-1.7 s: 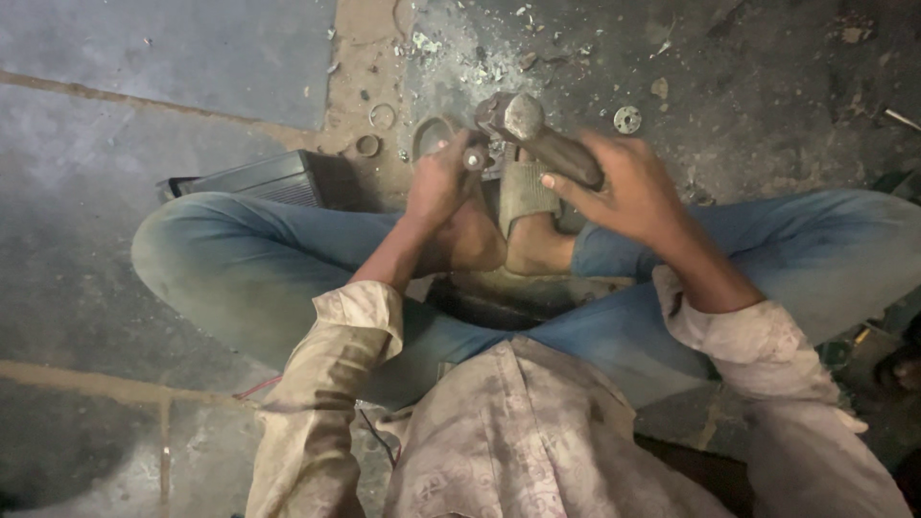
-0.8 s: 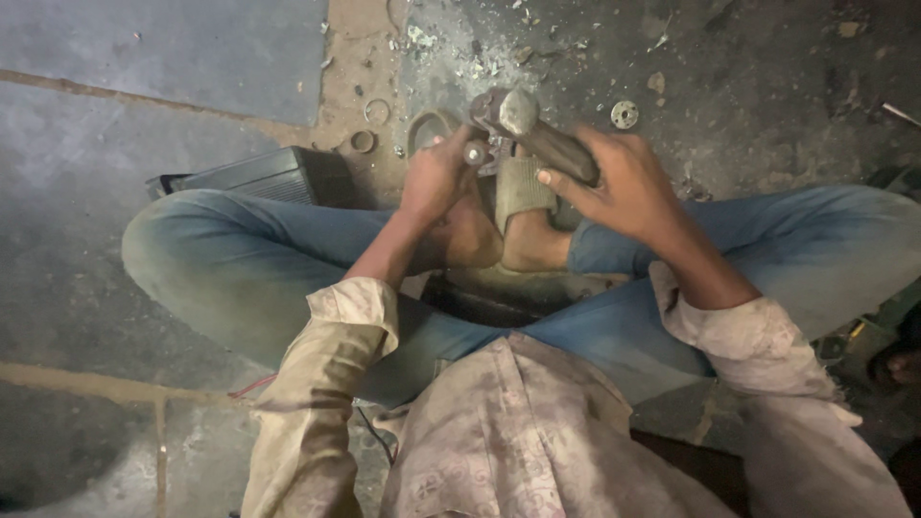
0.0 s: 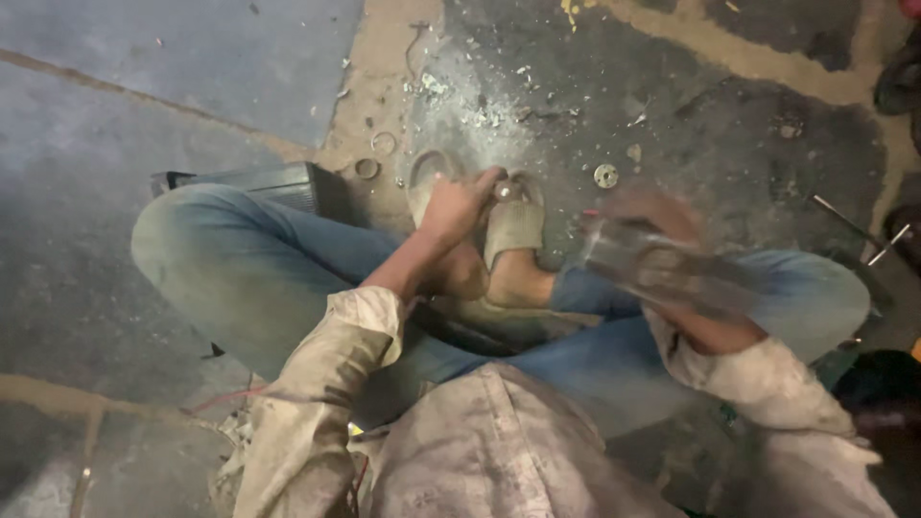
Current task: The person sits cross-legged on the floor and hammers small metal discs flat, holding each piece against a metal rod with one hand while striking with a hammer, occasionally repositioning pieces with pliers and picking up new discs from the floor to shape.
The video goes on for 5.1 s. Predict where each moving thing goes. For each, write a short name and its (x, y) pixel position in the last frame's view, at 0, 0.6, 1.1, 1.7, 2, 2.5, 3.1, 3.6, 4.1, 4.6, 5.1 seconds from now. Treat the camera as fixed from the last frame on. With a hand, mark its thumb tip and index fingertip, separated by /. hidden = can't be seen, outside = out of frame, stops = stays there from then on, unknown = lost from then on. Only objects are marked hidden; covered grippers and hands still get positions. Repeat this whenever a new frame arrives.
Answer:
hammer with wooden handle: (662, 270) (551, 214) (543, 202) (590, 158) (629, 185) (611, 179) (590, 186) (550, 197) (574, 196) (589, 164) (573, 167)
cylindrical metal rod: (498, 190) (485, 185) (487, 185) (492, 165) (436, 130) (452, 126) (475, 144) (501, 169) (512, 165) (507, 161) (502, 164)
left hand: (493, 199)/(498, 174) (488, 196)/(498, 170) (490, 191)/(495, 180) (481, 177)/(488, 142) (453, 148)/(437, 129) (472, 144)/(449, 124) (492, 159)/(480, 135) (500, 184)/(501, 144) (511, 183)/(507, 146) (508, 178)/(504, 134) (496, 173)/(495, 147)
right hand: (565, 239)/(584, 196) (545, 240)/(571, 193) (542, 223)/(560, 201) (574, 192)/(597, 184) (607, 211)/(614, 196) (599, 197)/(603, 215) (576, 204)/(583, 195) (543, 218)/(573, 210) (558, 209)/(587, 202) (586, 189)/(606, 198) (559, 189)/(576, 195)

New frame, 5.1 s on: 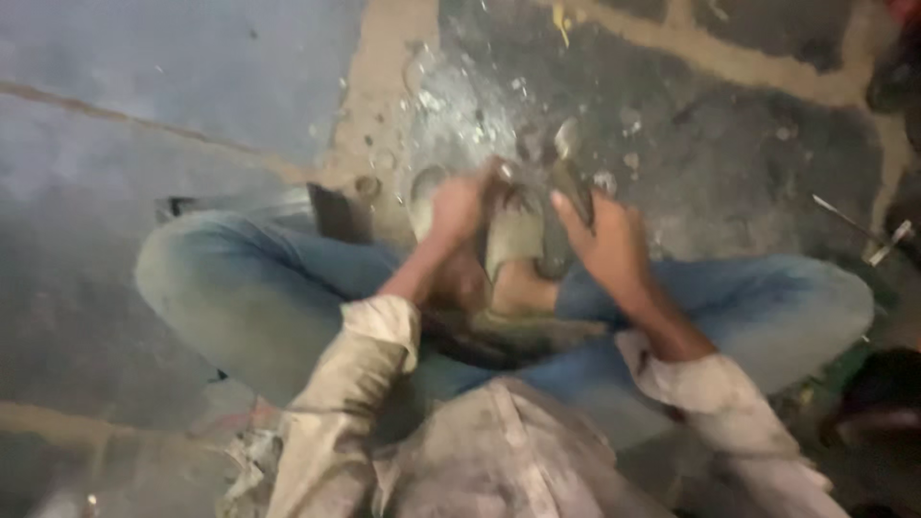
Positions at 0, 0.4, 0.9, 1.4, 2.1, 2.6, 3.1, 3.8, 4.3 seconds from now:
hammer with wooden handle: (570, 180) (575, 184) (575, 184) (548, 199) (609, 174) (596, 190) (582, 202) (602, 152) (597, 174)
cylindrical metal rod: (499, 177) (488, 160) (504, 175) (498, 178) (508, 178) (474, 151) (487, 163) (511, 158) (520, 172)
left hand: (494, 187)/(493, 161) (496, 178)/(479, 143) (496, 188)/(494, 155) (496, 192)/(492, 154) (510, 190)/(502, 157) (488, 175)/(473, 138) (503, 178)/(495, 149) (536, 163)/(523, 164) (540, 181)/(530, 170)
right hand: (557, 202)/(574, 206) (569, 197)/(578, 208) (565, 201)/(578, 203) (545, 223)/(573, 213) (600, 200)/(609, 199) (588, 202)/(597, 216) (581, 216)/(589, 237) (616, 160)/(601, 195) (597, 188)/(582, 222)

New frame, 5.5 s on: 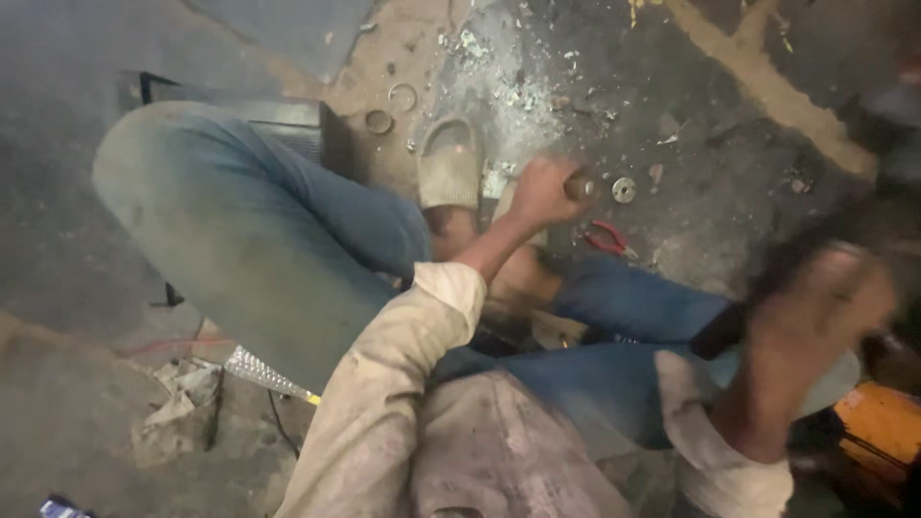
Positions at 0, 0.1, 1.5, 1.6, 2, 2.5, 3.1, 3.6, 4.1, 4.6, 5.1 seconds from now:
hammer with wooden handle: (806, 273) (822, 274) (638, 262) (635, 259) (633, 259) (636, 255) (644, 253) (643, 252) (658, 244) (648, 238) (671, 232)
cylindrical metal rod: (576, 187) (580, 197) (588, 202) (589, 207) (589, 210) (590, 220) (581, 210) (576, 202) (569, 177) (573, 194) (565, 184)
left hand: (593, 198)/(587, 170) (591, 209)/(591, 176) (596, 211)/(597, 181) (598, 218)/(601, 188) (600, 223)/(596, 198) (598, 229)/(592, 210) (589, 220)/(592, 188) (584, 210)/(589, 181) (578, 190)/(577, 165) (578, 203)/(586, 171) (571, 198)/(574, 168)
right hand: (793, 267)/(795, 264) (841, 295)/(846, 282) (621, 277)/(628, 276) (618, 274)/(626, 273) (615, 277)/(613, 286) (621, 265)/(612, 262) (631, 261)/(623, 264) (629, 266)/(625, 272) (640, 260)/(639, 264) (634, 260)/(660, 247) (643, 255)/(663, 235)

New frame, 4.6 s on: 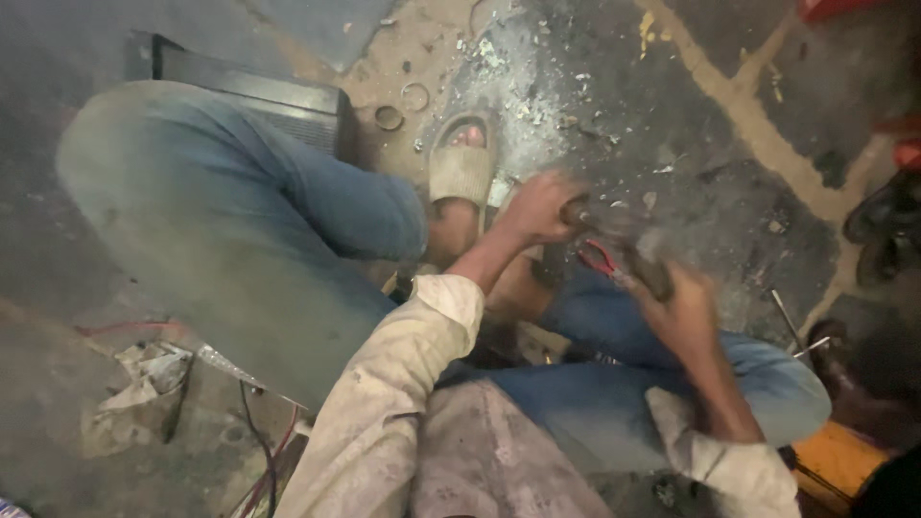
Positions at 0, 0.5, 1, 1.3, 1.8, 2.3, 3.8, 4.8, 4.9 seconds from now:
hammer with wooden handle: (645, 262) (668, 258) (644, 242) (729, 240) (678, 250) (670, 254) (677, 256) (722, 302) (826, 413)
cylindrical metal rod: (574, 211) (567, 201) (573, 212) (591, 254) (594, 268) (592, 267) (571, 233) (565, 215) (567, 214)
left hand: (578, 221)/(588, 191) (572, 216)/(578, 186) (570, 224)/(585, 189) (585, 268)/(591, 240) (586, 279)/(594, 263) (590, 280)/(597, 259) (563, 249)/(583, 209) (556, 226)/(578, 194) (567, 220)/(580, 194)
right hand: (630, 282)/(655, 271) (640, 278)/(659, 261) (647, 264)/(667, 251) (713, 252)/(714, 263) (662, 262)/(683, 255) (657, 269)/(676, 262) (660, 268)/(687, 250) (675, 298)/(697, 281) (678, 308)/(699, 294)

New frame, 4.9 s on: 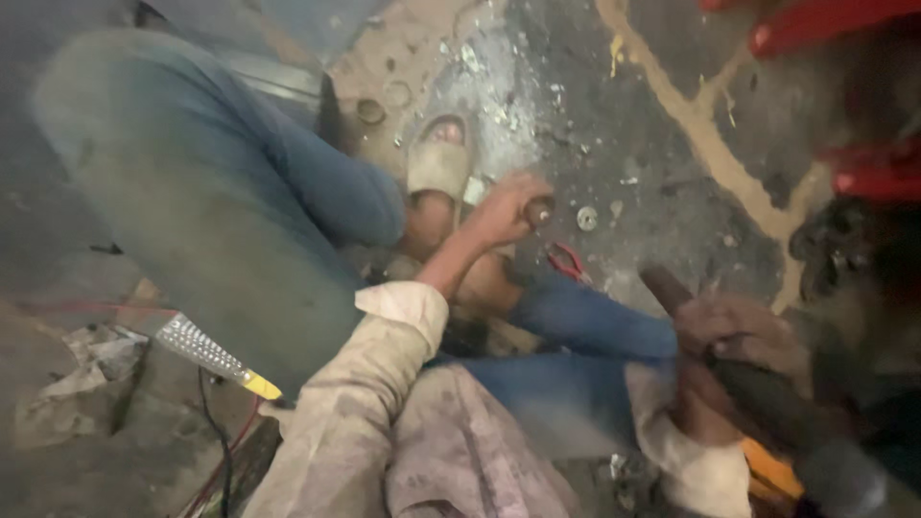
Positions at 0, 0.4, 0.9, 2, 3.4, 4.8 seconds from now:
hammer with wooden handle: (763, 396) (650, 240) (644, 249) (776, 377) (617, 247) (697, 341)
cylindrical metal rod: (537, 211) (544, 218) (551, 214) (545, 210) (550, 212) (533, 189)
left hand: (537, 217)/(549, 192) (540, 231)/(559, 202) (543, 226)/(565, 186) (536, 226)/(559, 190) (538, 228)/(558, 195) (527, 185)/(535, 157)
right hand: (635, 300)/(655, 288) (643, 250)/(641, 267) (639, 260)/(639, 264) (649, 287)/(663, 298) (615, 256)/(615, 256) (614, 311)/(621, 286)

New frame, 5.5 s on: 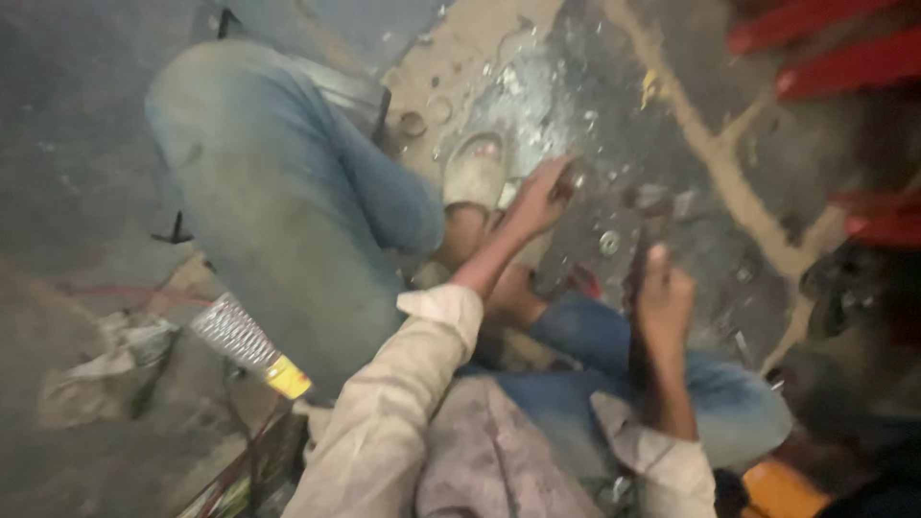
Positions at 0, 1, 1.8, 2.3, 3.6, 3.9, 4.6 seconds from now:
hammer with wooden handle: (648, 245) (609, 276) (597, 273) (599, 270) (607, 268) (707, 313) (707, 351)
cylindrical metal rod: (567, 181) (547, 119) (479, 83) (540, 107) (582, 185) (580, 219) (592, 210)
left hand: (565, 190)/(576, 152) (568, 133)/(549, 87) (507, 79)/(490, 66) (558, 112)/(549, 97) (601, 200)/(596, 179) (597, 228)/(594, 194) (598, 223)/(605, 189)
right hand: (648, 252)/(627, 286) (630, 286)/(600, 302) (620, 282)/(598, 297) (620, 282)/(591, 295) (623, 283)/(605, 302) (664, 325)/(656, 337) (644, 311)/(647, 315)

